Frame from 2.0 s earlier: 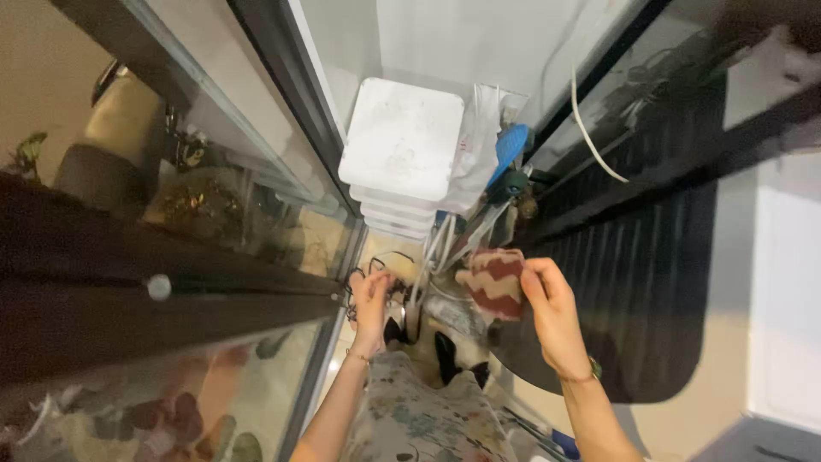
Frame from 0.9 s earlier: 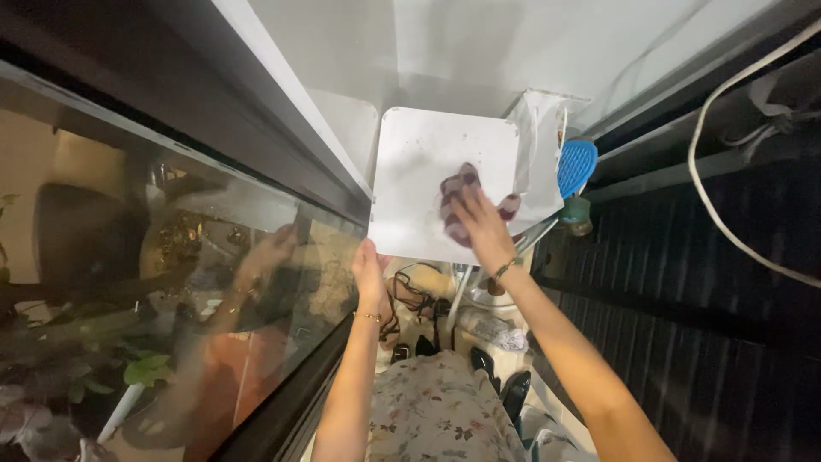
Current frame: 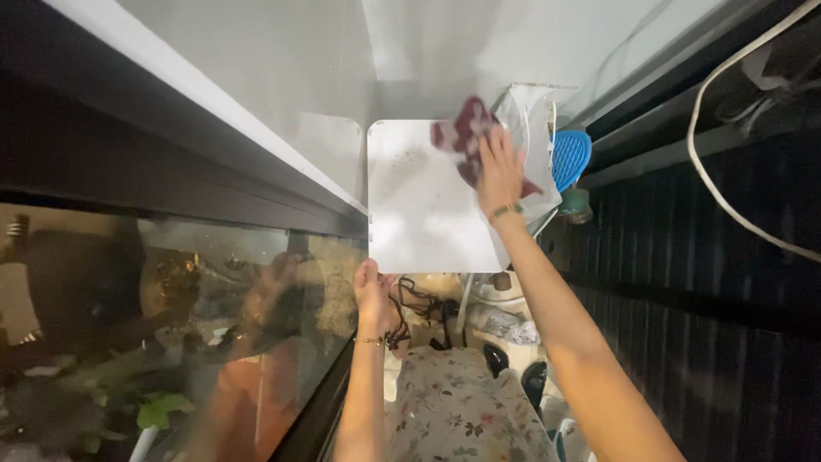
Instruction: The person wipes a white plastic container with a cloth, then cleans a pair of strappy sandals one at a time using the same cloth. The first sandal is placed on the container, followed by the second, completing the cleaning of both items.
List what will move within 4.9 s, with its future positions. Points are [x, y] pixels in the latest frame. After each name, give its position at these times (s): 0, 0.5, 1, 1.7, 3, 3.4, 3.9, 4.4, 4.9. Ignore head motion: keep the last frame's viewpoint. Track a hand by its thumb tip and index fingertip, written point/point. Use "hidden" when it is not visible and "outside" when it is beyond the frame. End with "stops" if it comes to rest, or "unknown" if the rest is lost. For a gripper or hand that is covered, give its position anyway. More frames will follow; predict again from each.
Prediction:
maroon and white zigzag cloth: [475, 144] [400, 192] [469, 163] [432, 245] [437, 154] [407, 243] [487, 161] [417, 243] [484, 200]
right hand: [476, 168]/[477, 139] [385, 229]/[365, 209] [481, 179]/[470, 155] [440, 271]/[426, 261] [419, 165]/[405, 142] [396, 263]/[373, 246] [486, 180]/[471, 159] [392, 261]/[372, 247] [485, 223]/[470, 206]

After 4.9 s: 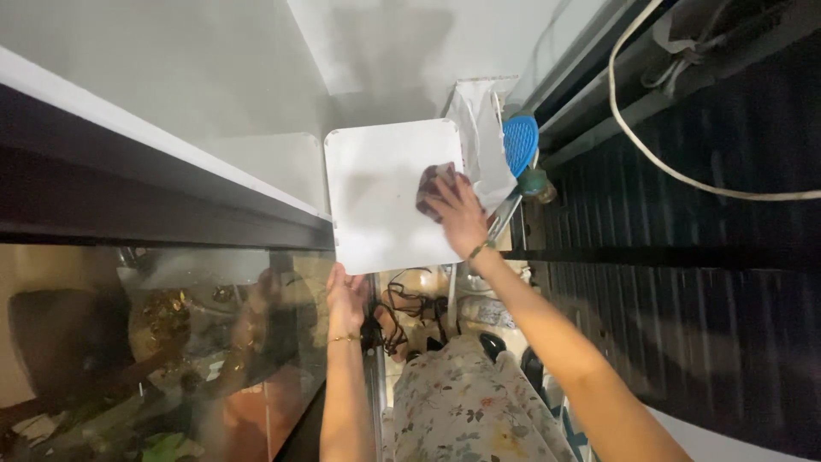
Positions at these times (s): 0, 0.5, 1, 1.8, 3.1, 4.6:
maroon and white zigzag cloth: [439, 191] [481, 314] [507, 318] [528, 357] [486, 366] [492, 313]
left hand: [338, 268]/[337, 264] [321, 269]/[326, 268] [510, 337]/[485, 310] [472, 334]/[477, 343] [482, 346]/[483, 346] [397, 314]/[397, 304]
right hand: [445, 213]/[427, 200] [475, 301]/[460, 284] [497, 358]/[520, 294] [575, 368]/[571, 350] [484, 381]/[484, 345] [501, 312]/[504, 303]

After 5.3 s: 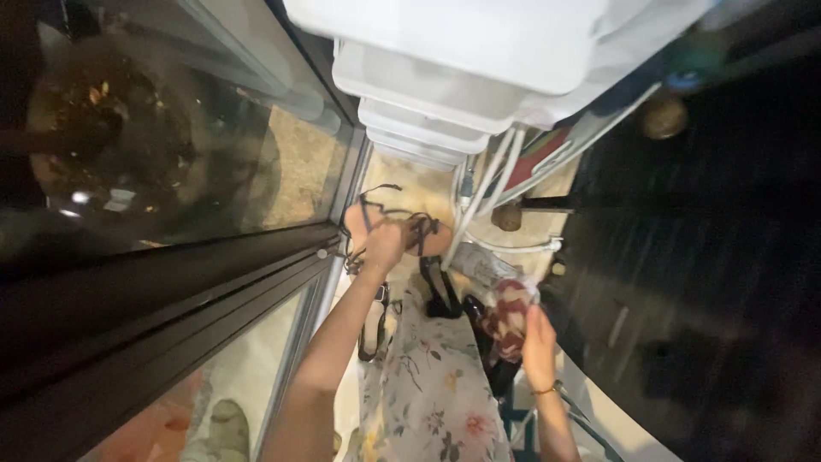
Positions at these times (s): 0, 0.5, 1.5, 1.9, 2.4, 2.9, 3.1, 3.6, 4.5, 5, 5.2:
maroon and white zigzag cloth: [509, 317] [529, 406] outside outside hidden outside outside outside hidden hidden hidden
tan sandal with black straps: [413, 235] [531, 285] hidden outside hidden hidden hidden hidden hidden hidden hidden
left hand: [404, 229]/[398, 234] [475, 317]/[476, 315] unknown
right hand: [530, 316]/[526, 310] [530, 358]/[554, 305] outside outside unknown

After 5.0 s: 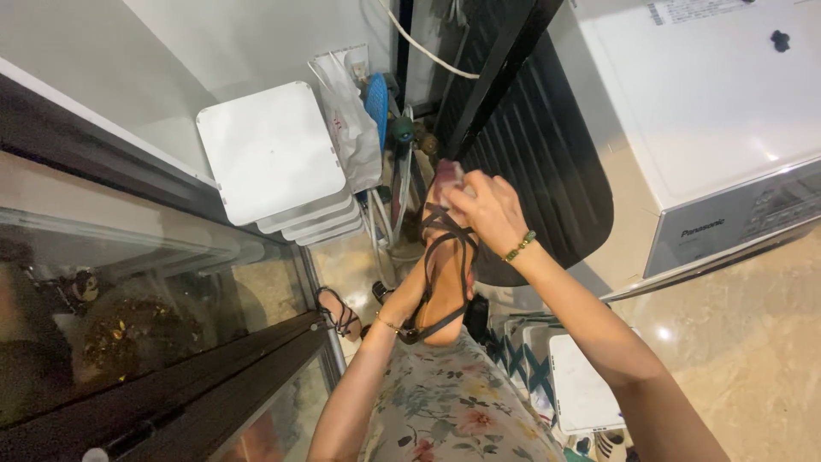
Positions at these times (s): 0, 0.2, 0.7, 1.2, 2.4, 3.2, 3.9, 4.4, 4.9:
maroon and white zigzag cloth: [448, 184] [491, 181] [476, 219] [468, 230] [462, 225] [453, 223] [454, 222] [441, 219] [434, 195]
tan sandal with black straps: [445, 263] [430, 257] [443, 252] [443, 251] [437, 248] [432, 253] [431, 243] stops
left hand: [450, 243]/[465, 245] [432, 239]/[458, 249] [435, 226]/[459, 244] [434, 214]/[438, 218] [420, 207]/[426, 206] [415, 213]/[417, 212] [414, 197]/[421, 195] [398, 196]/[409, 206] [397, 215]/[407, 209]
right hand: [464, 197]/[447, 191] [495, 192]/[484, 174] [480, 240]/[466, 225] [472, 261]/[462, 261] [469, 253]/[452, 251] [453, 243]/[448, 242] [458, 248]/[453, 246] [450, 244]/[446, 248] [448, 226]/[431, 199]

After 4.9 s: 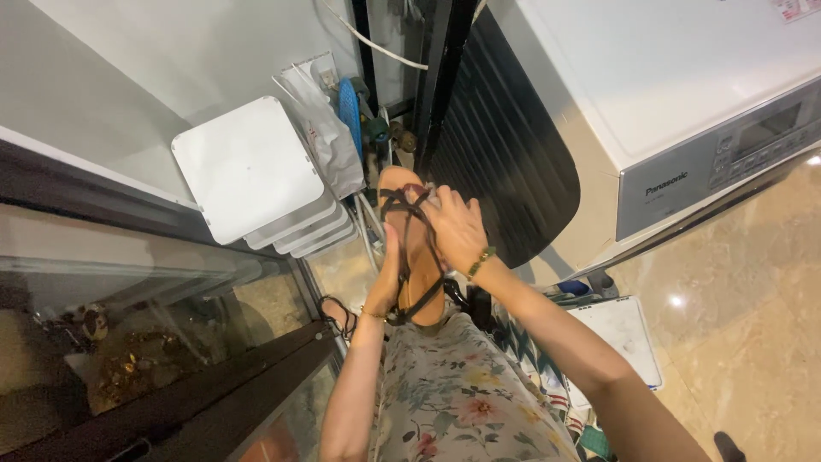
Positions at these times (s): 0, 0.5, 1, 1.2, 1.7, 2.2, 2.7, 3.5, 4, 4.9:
maroon and white zigzag cloth: [421, 198] [457, 214] [418, 213] [410, 217] [405, 215] [417, 212] [417, 212] [412, 210] [402, 217] [437, 184]
tan sandal with black straps: [413, 248] [406, 225] [411, 235] [405, 239] [411, 241] [403, 234] [402, 235] [400, 235] [391, 236] [414, 259]
left hand: [382, 219]/[394, 213] [381, 193]/[409, 197] [384, 208]/[409, 200] [370, 205]/[395, 194] [396, 209]/[407, 206] [382, 208]/[403, 206] [375, 208]/[400, 221] [369, 203]/[394, 205] [364, 207]/[397, 212] [394, 245]/[404, 233]
right hand: [437, 228]/[417, 202] [470, 240]/[454, 219] [422, 227]/[405, 214] [416, 227]/[400, 213] [408, 229]/[405, 214] [424, 237]/[401, 218] [424, 241]/[400, 217] [419, 238]/[396, 221] [412, 242]/[387, 230] [444, 221]/[414, 206]

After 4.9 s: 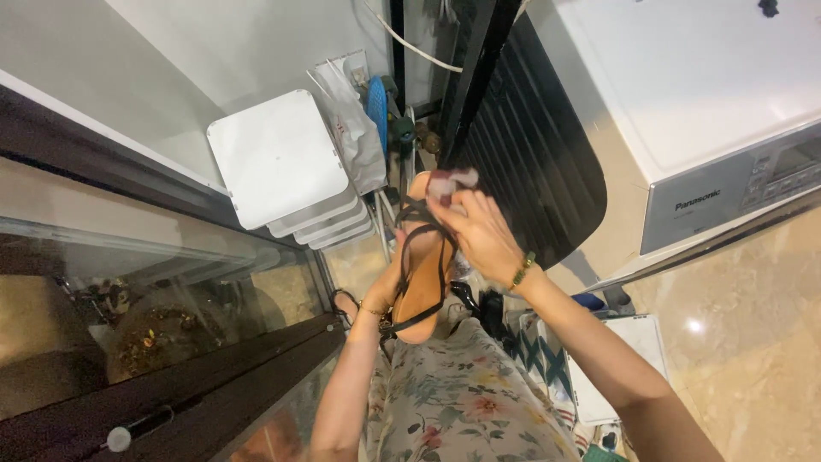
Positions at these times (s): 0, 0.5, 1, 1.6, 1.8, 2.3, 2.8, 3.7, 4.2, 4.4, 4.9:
maroon and white zigzag cloth: [450, 186] [479, 197] [475, 196] [455, 238] [432, 233] [455, 239] [453, 228] [446, 234] [446, 223] [441, 220] [439, 225]
tan sandal with black straps: [423, 259] [428, 270] [418, 249] [423, 247] [424, 250] [433, 250] [441, 254] [434, 255] [428, 252] stops
left hand: [405, 245]/[414, 233] [398, 242]/[423, 236] [387, 207]/[426, 218] [379, 207]/[431, 220] [379, 205]/[426, 211] [392, 211]/[427, 218] [407, 222]/[425, 216] [400, 217]/[422, 208] [395, 214]/[422, 206] [385, 213]/[412, 208] [388, 210]/[413, 205]
right hand: [455, 223]/[426, 206] [483, 189]/[464, 170] [505, 179]/[493, 153] [464, 245]/[481, 226] [438, 271]/[426, 253] [443, 265]/[449, 252] [441, 257]/[438, 237] [451, 251]/[434, 234] [449, 244]/[431, 227] [446, 242]/[425, 225] [450, 241]/[424, 223]

